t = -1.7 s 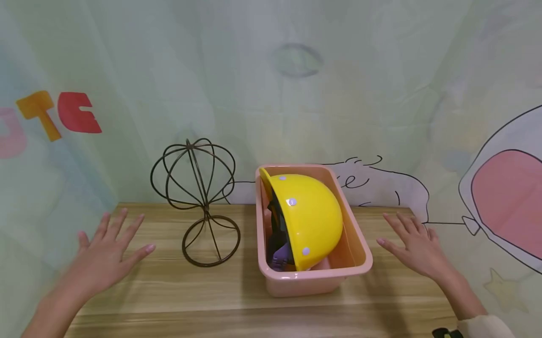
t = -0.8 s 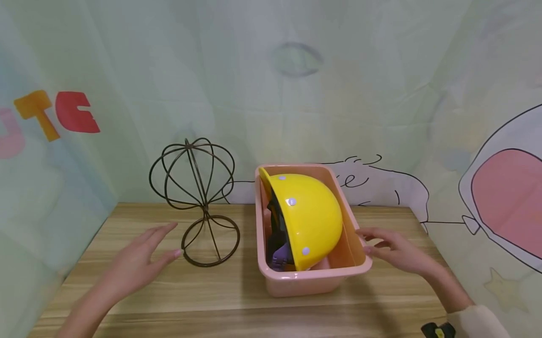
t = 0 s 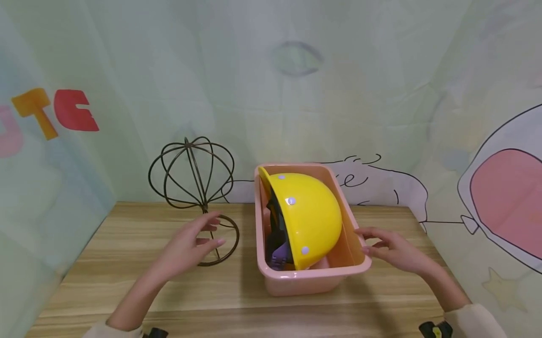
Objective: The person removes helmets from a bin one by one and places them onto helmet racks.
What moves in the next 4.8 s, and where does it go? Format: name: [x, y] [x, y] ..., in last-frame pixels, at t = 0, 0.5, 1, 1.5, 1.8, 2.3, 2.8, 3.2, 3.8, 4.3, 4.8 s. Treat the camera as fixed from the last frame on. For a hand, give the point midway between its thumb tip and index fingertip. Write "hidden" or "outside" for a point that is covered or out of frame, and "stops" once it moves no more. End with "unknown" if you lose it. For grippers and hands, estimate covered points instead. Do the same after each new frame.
left hand: [216, 224] [250, 213] [275, 209] [281, 209] [282, 209] [273, 203] [277, 212] [278, 212] [279, 211] [274, 209] [269, 206]

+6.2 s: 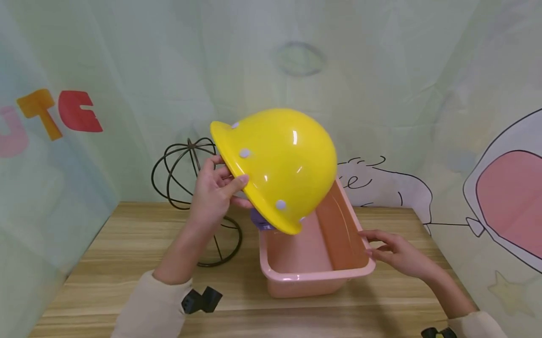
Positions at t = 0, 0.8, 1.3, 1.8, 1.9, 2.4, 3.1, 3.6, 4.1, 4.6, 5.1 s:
yellow hard hat: [280, 167] [244, 153] [223, 156] [211, 160] [210, 162] [205, 167] [205, 169] [203, 169] [202, 169] stops
left hand: [231, 167] [192, 158] [171, 165] [158, 170] [156, 172] [151, 179] [153, 184] [151, 187] [149, 192] [138, 194] [143, 193]

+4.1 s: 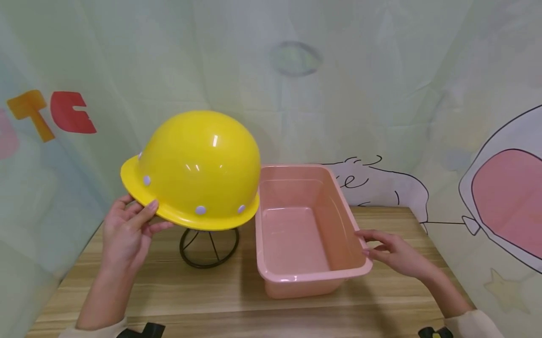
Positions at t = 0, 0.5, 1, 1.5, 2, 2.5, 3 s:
left hand: [142, 194] [131, 195] [136, 194] [137, 195] [137, 202] [139, 205] [133, 207]

